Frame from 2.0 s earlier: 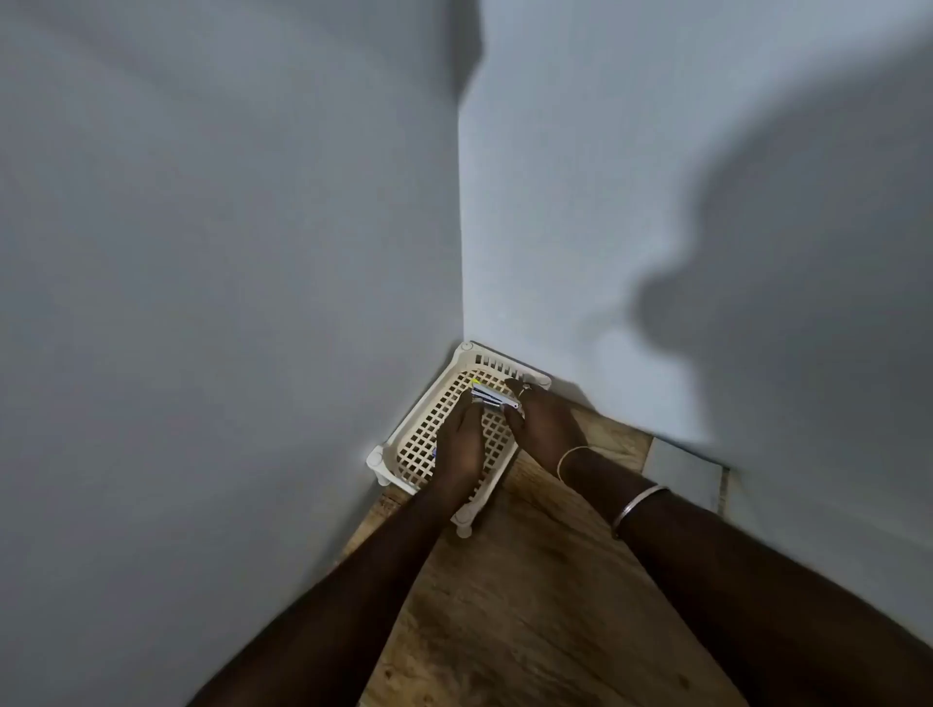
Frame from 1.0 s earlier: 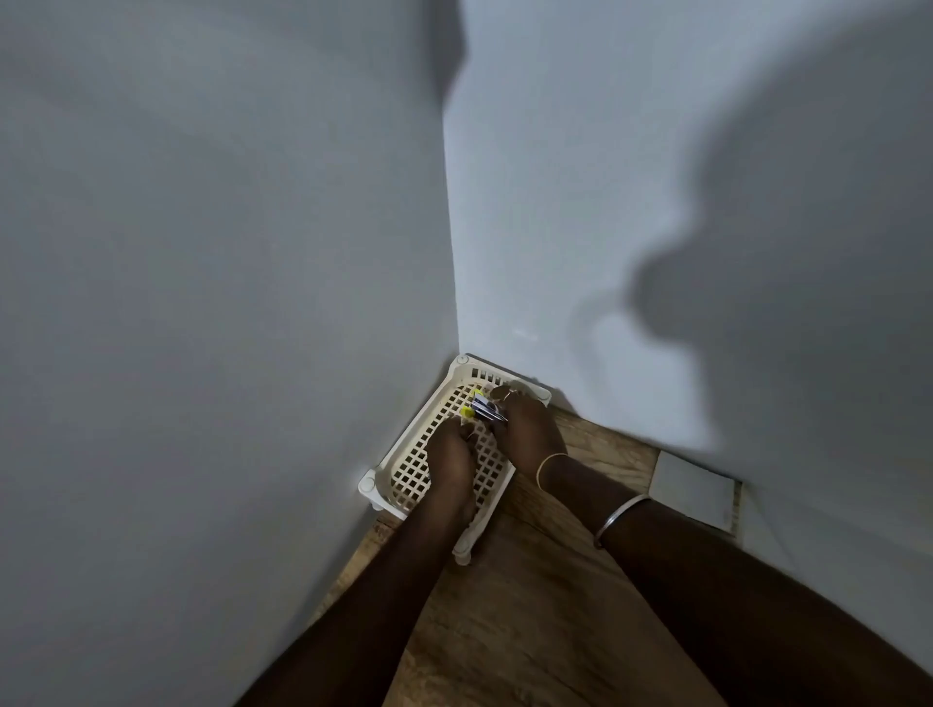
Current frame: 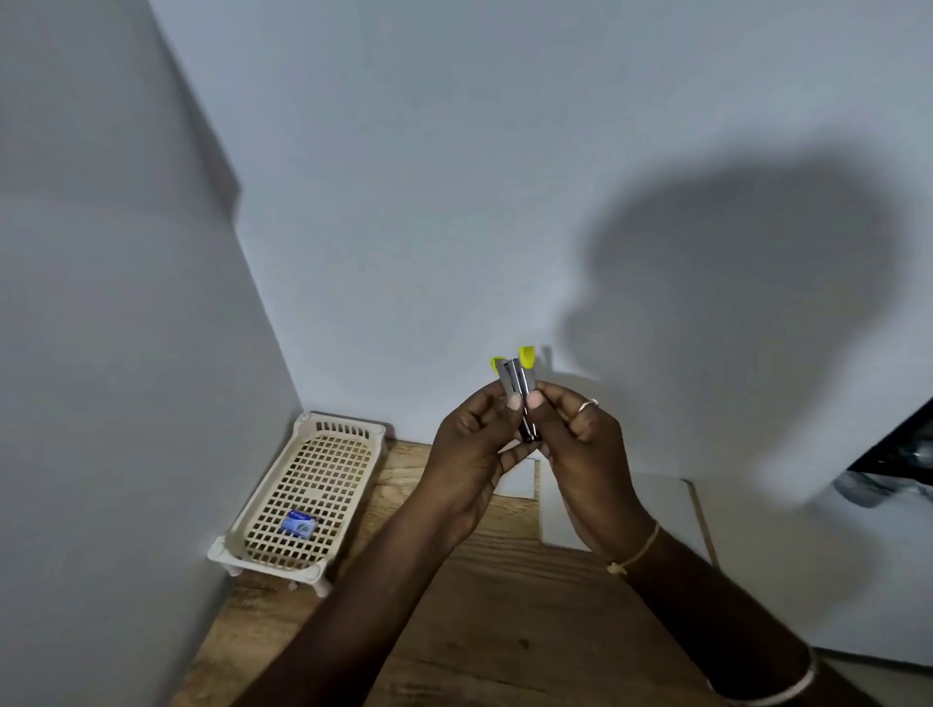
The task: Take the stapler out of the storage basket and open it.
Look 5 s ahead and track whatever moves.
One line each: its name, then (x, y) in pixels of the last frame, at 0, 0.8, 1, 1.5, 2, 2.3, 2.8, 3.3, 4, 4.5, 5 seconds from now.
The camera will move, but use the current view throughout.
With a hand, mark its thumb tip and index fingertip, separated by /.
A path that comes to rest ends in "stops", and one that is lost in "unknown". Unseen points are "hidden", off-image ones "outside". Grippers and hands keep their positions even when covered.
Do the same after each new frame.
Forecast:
metal stapler with yellow tips: (520, 391) (573, 445) (574, 435) (561, 421) (553, 410) (565, 429) (557, 431) (542, 432) (543, 437) (543, 440) (545, 451)
left hand: (521, 398)/(531, 387) (552, 425)/(560, 419) (548, 405)/(551, 401) (523, 406)/(522, 397) (529, 445)/(524, 417) (512, 408)/(538, 408) (521, 396)/(541, 401) (517, 403)/(532, 397) (520, 407)/(536, 397) (520, 421)/(538, 402) (519, 439)/(543, 413)
right hand: (533, 395)/(517, 381) (589, 427)/(584, 415) (608, 423)/(599, 415) (588, 438)/(586, 422) (585, 394)/(573, 386) (559, 394)/(526, 391) (546, 406)/(514, 396) (553, 399)/(553, 412) (528, 364)/(506, 359) (525, 377)/(521, 381) (514, 401)/(535, 400)

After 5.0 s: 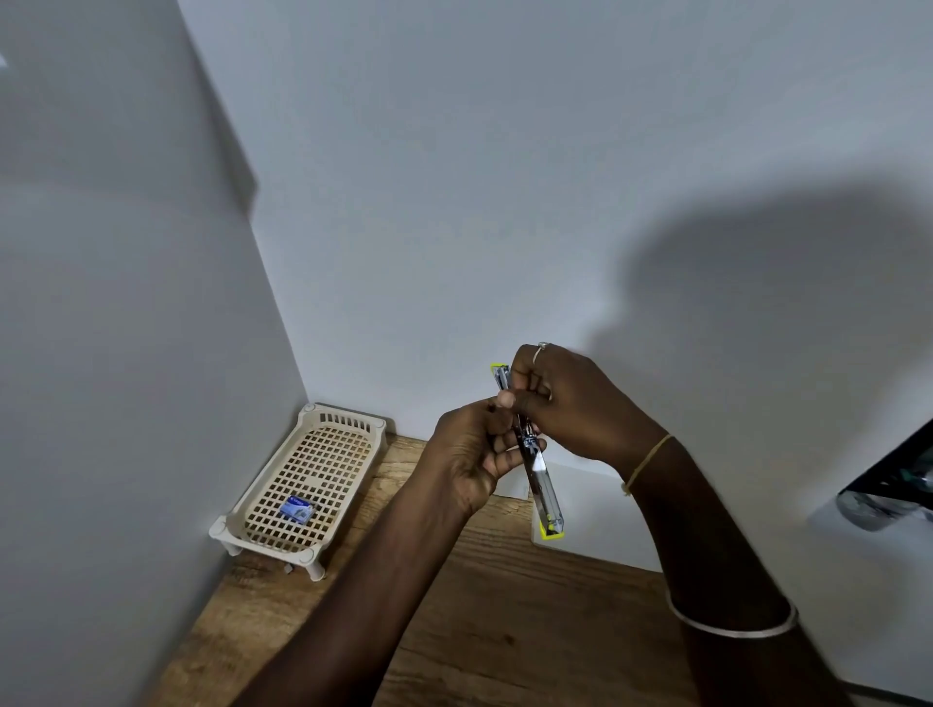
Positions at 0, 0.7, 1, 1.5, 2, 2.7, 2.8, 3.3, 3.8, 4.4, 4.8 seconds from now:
metal stapler with yellow tips: (529, 445) (523, 420) (517, 425) (514, 415) (522, 486) (508, 585) (507, 591) (509, 641) (506, 656) stops
left hand: (506, 433)/(530, 408) (505, 393)/(521, 381) (499, 396)/(515, 389) (490, 392)/(502, 377) (494, 463)/(500, 469) (490, 568)/(479, 570) (489, 573)/(478, 575) (485, 622)/(469, 615) (483, 630)/(460, 622) (476, 619)/(452, 615) (385, 538)/(380, 533)
right hand: (502, 396)/(521, 395) (535, 381)/(504, 350) (527, 395)/(522, 390) (508, 447)/(534, 408) (547, 504)/(557, 505) (536, 619)/(544, 600) (535, 619)/(541, 602) (542, 672)/(546, 653) (537, 694)/(544, 674) (550, 656)/(554, 652) (492, 546)/(497, 538)

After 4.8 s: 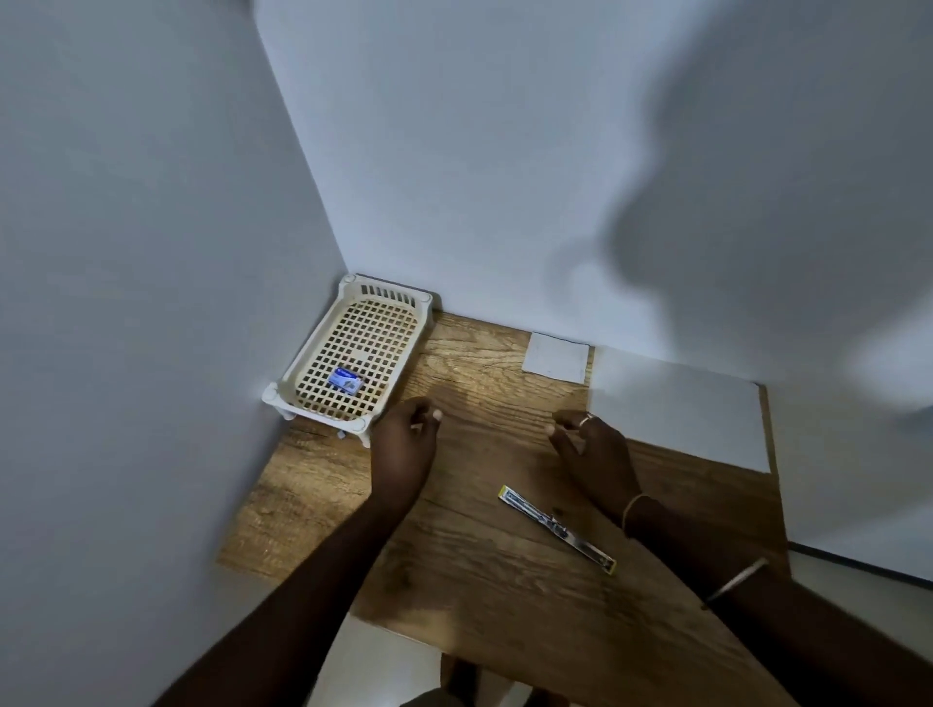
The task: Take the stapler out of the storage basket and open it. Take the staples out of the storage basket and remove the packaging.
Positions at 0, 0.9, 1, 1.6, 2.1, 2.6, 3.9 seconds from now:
small blue staple box: (344, 380) (345, 379) (347, 380) (396, 345) (515, 362) (555, 374) (533, 370)
left hand: (439, 414)/(433, 408) (319, 388)/(326, 370) (323, 388)/(325, 369) (376, 355)/(370, 329) (509, 363)/(503, 351) (544, 374)/(546, 362) (526, 360)/(522, 354)
right hand: (550, 428)/(554, 421) (353, 383)/(358, 374) (353, 384)/(355, 372) (402, 361)/(407, 333) (515, 379)/(541, 352) (562, 396)/(593, 368) (562, 398)/(564, 380)

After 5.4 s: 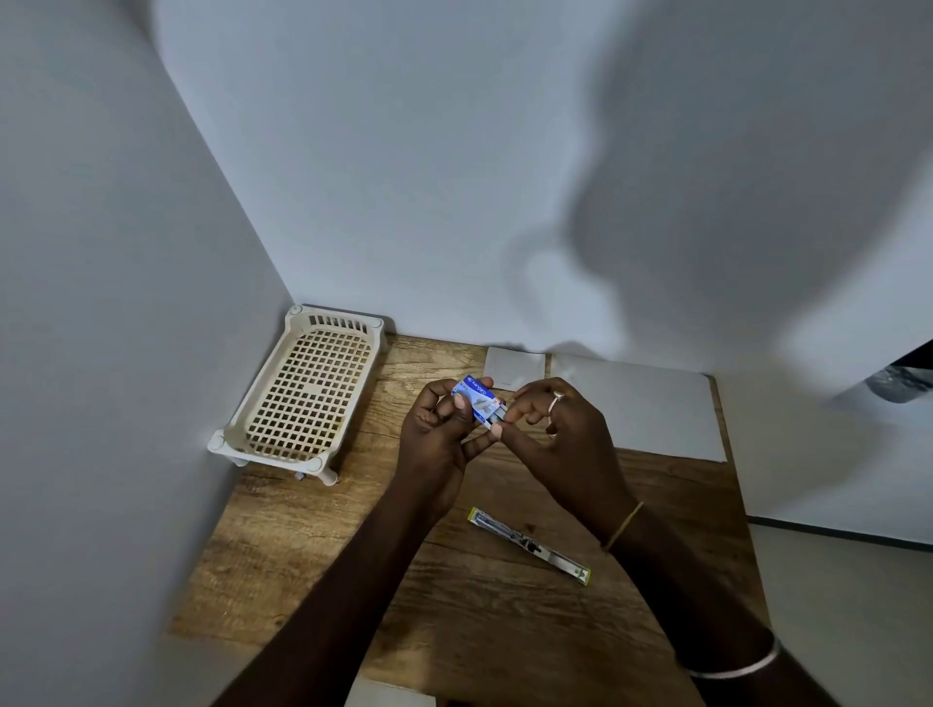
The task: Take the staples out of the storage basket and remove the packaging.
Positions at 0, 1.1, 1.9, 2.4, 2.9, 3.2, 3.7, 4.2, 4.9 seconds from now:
small blue staple box: (480, 401) (482, 411) (483, 418) (479, 422) (479, 428) (471, 436) (459, 437) (369, 402) (306, 407)
short strip of staples: hidden hidden (543, 418) (519, 416) (497, 414) (484, 413) stops
left hand: (464, 394)/(471, 389) (465, 403)/(475, 397) (465, 406)/(473, 399) (460, 411)/(471, 406) (466, 418)/(473, 412) (460, 429)/(466, 423) (448, 430)/(455, 425) (356, 403)/(359, 400) (291, 420)/(295, 423)
right hand: (499, 429)/(508, 421) (504, 442)/(514, 431) (546, 439)/(558, 435) (514, 459)/(521, 429) (498, 448)/(497, 431) (499, 460)/(491, 441) (477, 447)/(475, 435) (376, 414)/(379, 398) (320, 410)/(318, 390)

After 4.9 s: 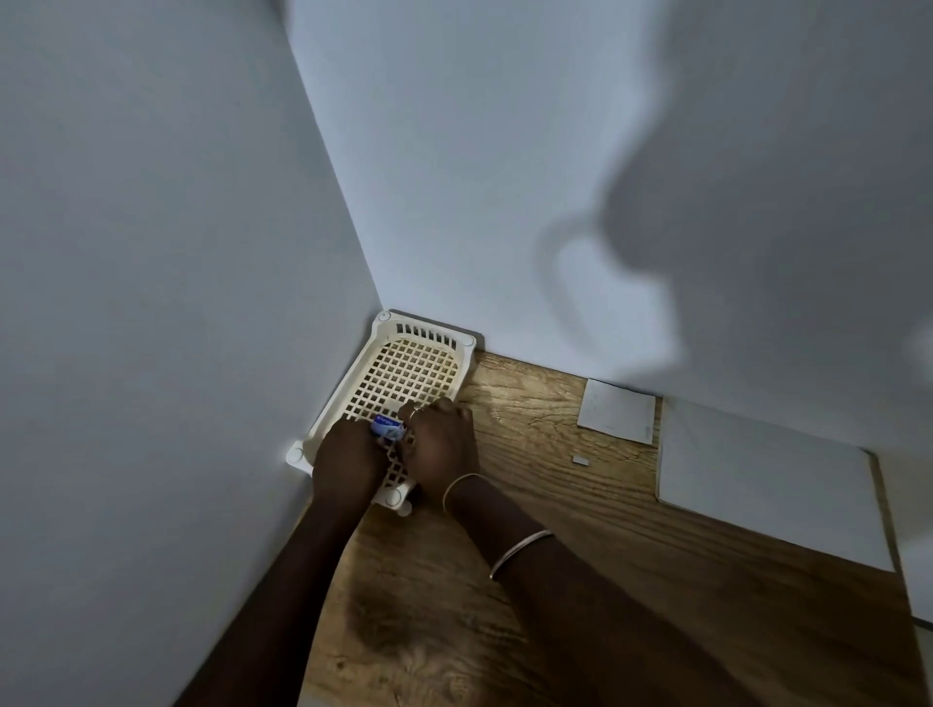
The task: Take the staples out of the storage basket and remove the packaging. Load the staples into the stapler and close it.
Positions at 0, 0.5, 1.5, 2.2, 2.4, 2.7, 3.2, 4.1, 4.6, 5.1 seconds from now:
metal stapler with yellow tips: (612, 619) (612, 619) (612, 619) (612, 619) (612, 619) (612, 619) (613, 607) (602, 585) (624, 547) (660, 504)
short strip of staples: (580, 461) (581, 464) (584, 470) (605, 514) (618, 541) hidden hidden hidden hidden (793, 530)
left hand: (370, 442)/(374, 444) (496, 418)/(501, 397) (575, 478)/(576, 453) (610, 526)/(609, 494) (615, 550)/(615, 519) (588, 573)/(599, 548) (559, 611)/(573, 575) (580, 607)/(566, 564) (632, 570)/(638, 554) (668, 531)/(684, 511)
right hand: (402, 436)/(402, 411) (535, 418)/(537, 403) (586, 470)/(591, 439) (613, 522)/(614, 494) (615, 548)/(624, 528) (637, 597)/(629, 579) (648, 624)/(626, 603) (639, 639)/(618, 620) (666, 593)/(651, 581) (767, 536)/(774, 507)

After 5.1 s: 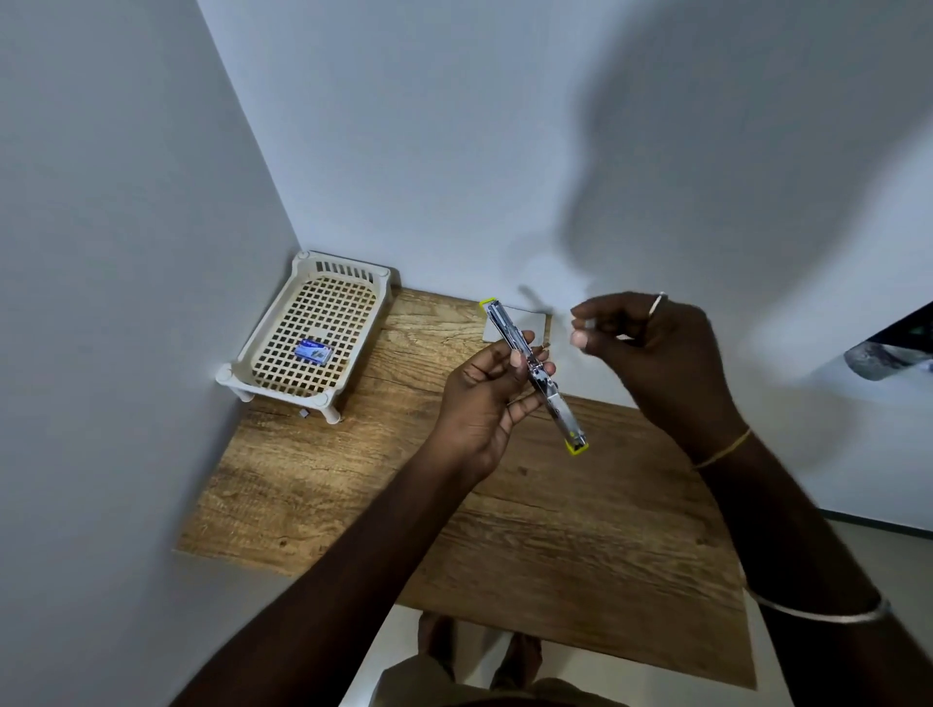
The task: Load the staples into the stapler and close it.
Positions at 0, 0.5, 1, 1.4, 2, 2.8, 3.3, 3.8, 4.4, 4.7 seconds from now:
metal stapler with yellow tips: (536, 373) (544, 371) (546, 372) (548, 374) (549, 377) (543, 378) (544, 408) (549, 409) (558, 404) (557, 391)
short strip of staples: (586, 325) (530, 305) (524, 310) hidden hidden hidden hidden hidden hidden hidden
left hand: (525, 362)/(535, 346) (535, 362)/(546, 343) (534, 353)/(545, 339) (538, 357)/(549, 342) (538, 359)/(552, 341) (537, 371)/(548, 354) (533, 393)/(546, 388) (542, 397)/(555, 396) (547, 388)/(557, 386) (548, 383)/(555, 372)
right hand: (576, 337)/(576, 313) (533, 314)/(531, 299) (531, 310)/(520, 302) (531, 314)/(519, 311) (541, 321)/(524, 320) (550, 335)/(531, 335) (539, 365)/(540, 390) (538, 360)/(531, 378) (538, 362)/(538, 360) (535, 350)/(533, 377)

